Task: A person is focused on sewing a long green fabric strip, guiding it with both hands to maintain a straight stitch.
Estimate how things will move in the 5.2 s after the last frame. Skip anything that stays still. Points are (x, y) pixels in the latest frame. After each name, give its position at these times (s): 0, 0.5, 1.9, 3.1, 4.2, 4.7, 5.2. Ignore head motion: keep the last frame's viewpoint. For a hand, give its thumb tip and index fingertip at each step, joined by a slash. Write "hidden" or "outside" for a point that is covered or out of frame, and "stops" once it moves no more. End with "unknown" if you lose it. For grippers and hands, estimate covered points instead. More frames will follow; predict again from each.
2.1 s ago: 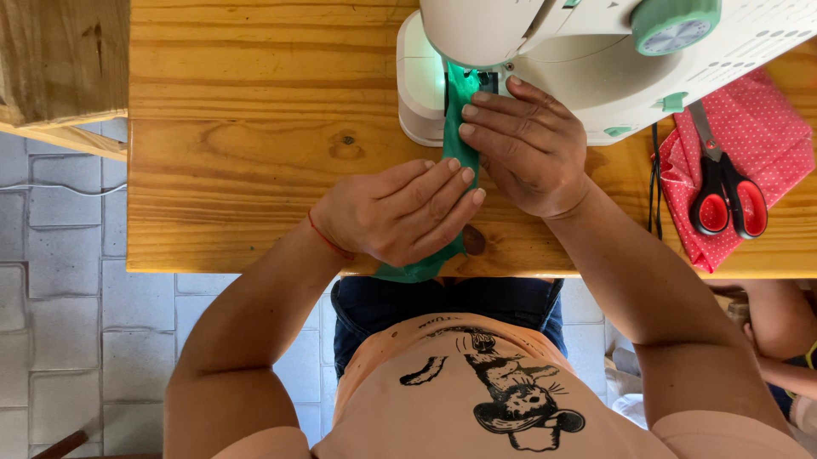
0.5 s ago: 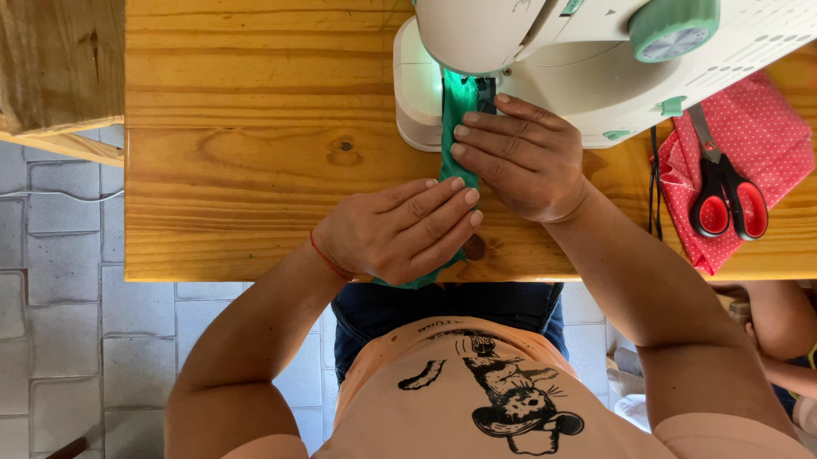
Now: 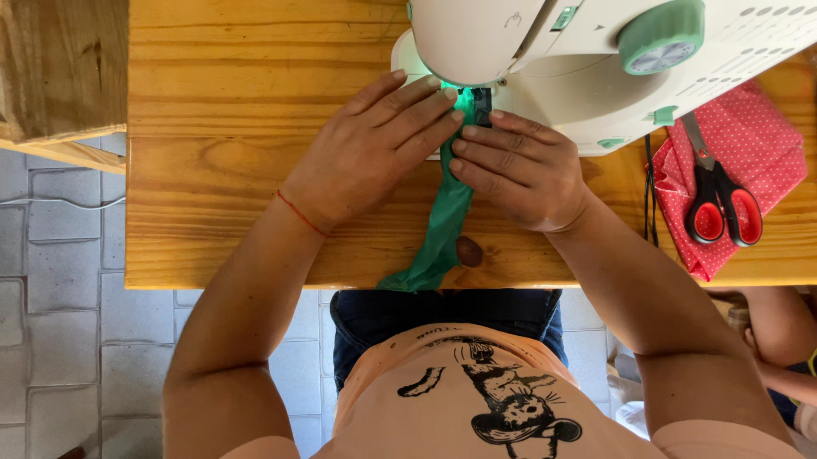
left hand: (429, 137)/(459, 119) (423, 129)/(453, 114) (421, 119)/(449, 99) outside outside outside (411, 21)/outside
right hand: (466, 168)/(453, 167) (471, 166)/(457, 162) (466, 153)/(451, 153) (460, 155)/(444, 147) (461, 156)/(446, 148) (461, 160)/(446, 151) (461, 160)/(449, 158)

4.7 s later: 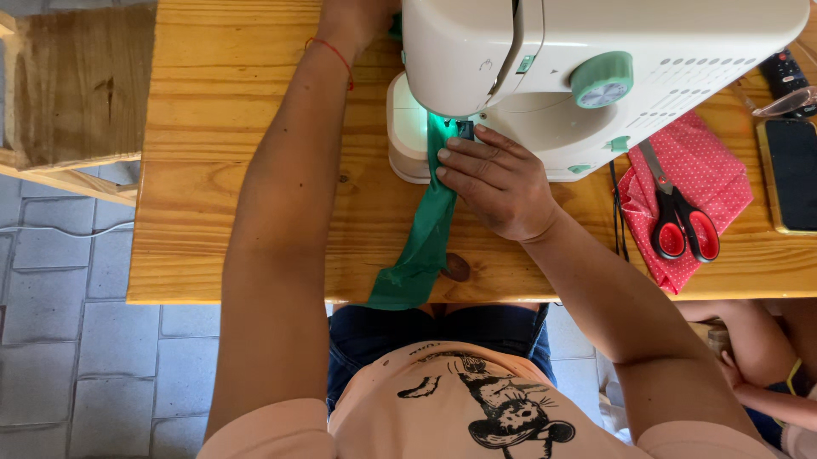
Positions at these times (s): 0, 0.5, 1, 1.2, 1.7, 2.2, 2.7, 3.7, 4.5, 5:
left hand: (408, 2)/outside (402, 65)/(412, 30) (424, 196)/(420, 183) (434, 225)/(443, 236) (444, 257)/(442, 262) (446, 261)/(440, 263) (450, 263)/(450, 263) (419, 149)/(438, 137) (418, 144)/(438, 132) (416, 138)/(437, 129)

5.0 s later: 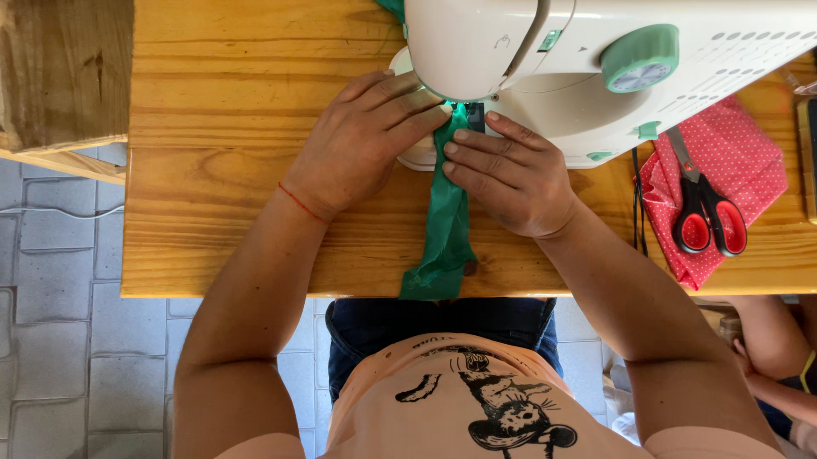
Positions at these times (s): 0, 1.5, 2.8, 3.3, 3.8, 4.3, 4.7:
left hand: (422, 124)/(445, 114) (458, 181)/(461, 171) (445, 184)/(444, 182) (454, 198)/(457, 178) (430, 147)/(454, 130) (440, 152)/(455, 127) (435, 154)/(455, 127)
right hand: (464, 173)/(445, 169) (462, 168)/(471, 179) (462, 147)/(447, 146) (452, 156)/(442, 154) (463, 169)/(445, 171) (467, 171)/(451, 170) (467, 169)/(453, 169)

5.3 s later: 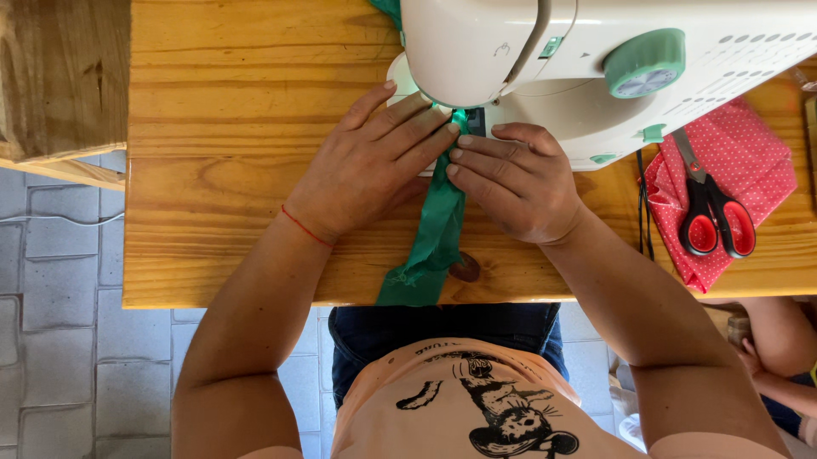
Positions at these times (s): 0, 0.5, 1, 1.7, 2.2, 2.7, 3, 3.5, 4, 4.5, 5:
left hand: (436, 157)/(453, 132) (431, 157)/(453, 128) (423, 156)/(454, 126) (430, 154)/(448, 127) (422, 155)/(445, 125) (418, 145)/(438, 134) (396, 193)/(410, 181) (431, 208)/(439, 239) (414, 238)/(478, 248) (445, 255)/(454, 255) (435, 254)/(446, 254)

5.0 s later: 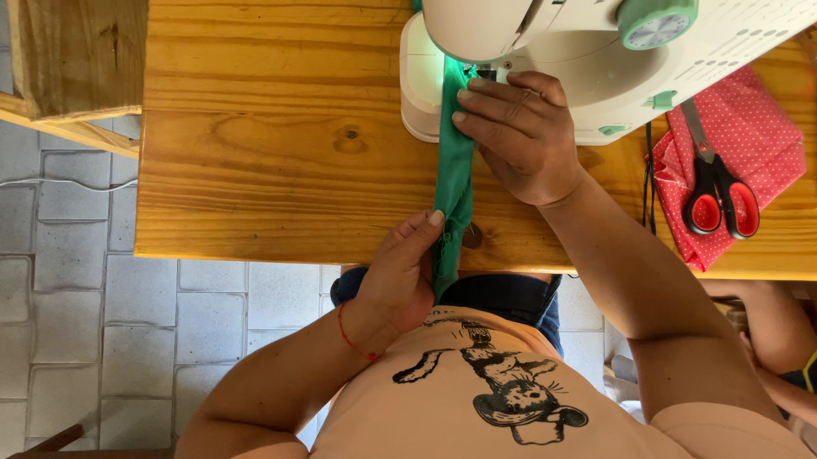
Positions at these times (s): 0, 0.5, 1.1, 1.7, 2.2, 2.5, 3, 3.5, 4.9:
left hand: (440, 216)/(451, 217) (454, 216)/(467, 226) (439, 117)/(464, 96) (440, 113)/(461, 97) (441, 107)/(462, 93) (438, 104)/(460, 90) (438, 105)/(460, 87) (437, 100)/(463, 80) (457, 171)/(467, 147)
right hand: (473, 124)/(455, 121) (462, 139)/(448, 142) (480, 142)/(462, 140) (477, 136)/(460, 138) (476, 134)/(460, 133) (474, 130)/(459, 131) (474, 127)/(459, 130) (474, 125)/(459, 126) (467, 127)/(457, 124)

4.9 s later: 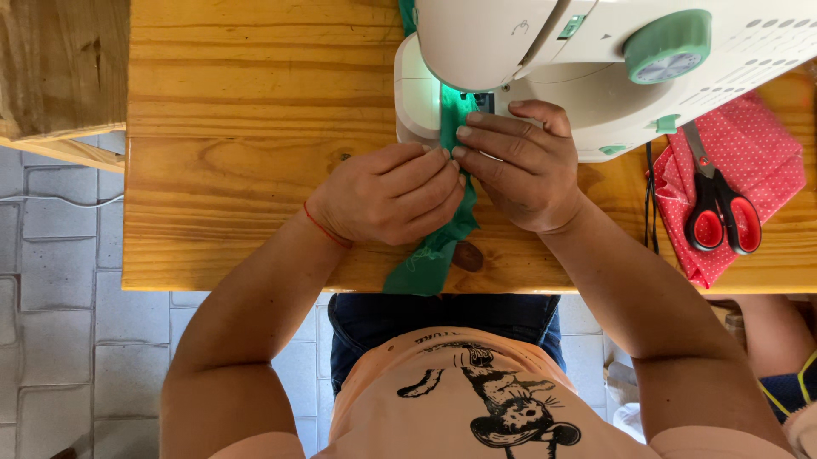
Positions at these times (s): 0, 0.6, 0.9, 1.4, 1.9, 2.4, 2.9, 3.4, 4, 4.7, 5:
long green fabric strip: (466, 198) (451, 193) (452, 193) (452, 191) (450, 189) stops
left hand: (455, 205)/(465, 178) (443, 137)/(462, 120) (442, 133)/(469, 113) (441, 131)/(467, 114) (441, 127)/(465, 112) (438, 130)/(465, 105) (444, 130)/(463, 121) (442, 135)/(463, 123) (441, 134)/(462, 122) (441, 135)/(463, 117) (436, 132)/(464, 113)

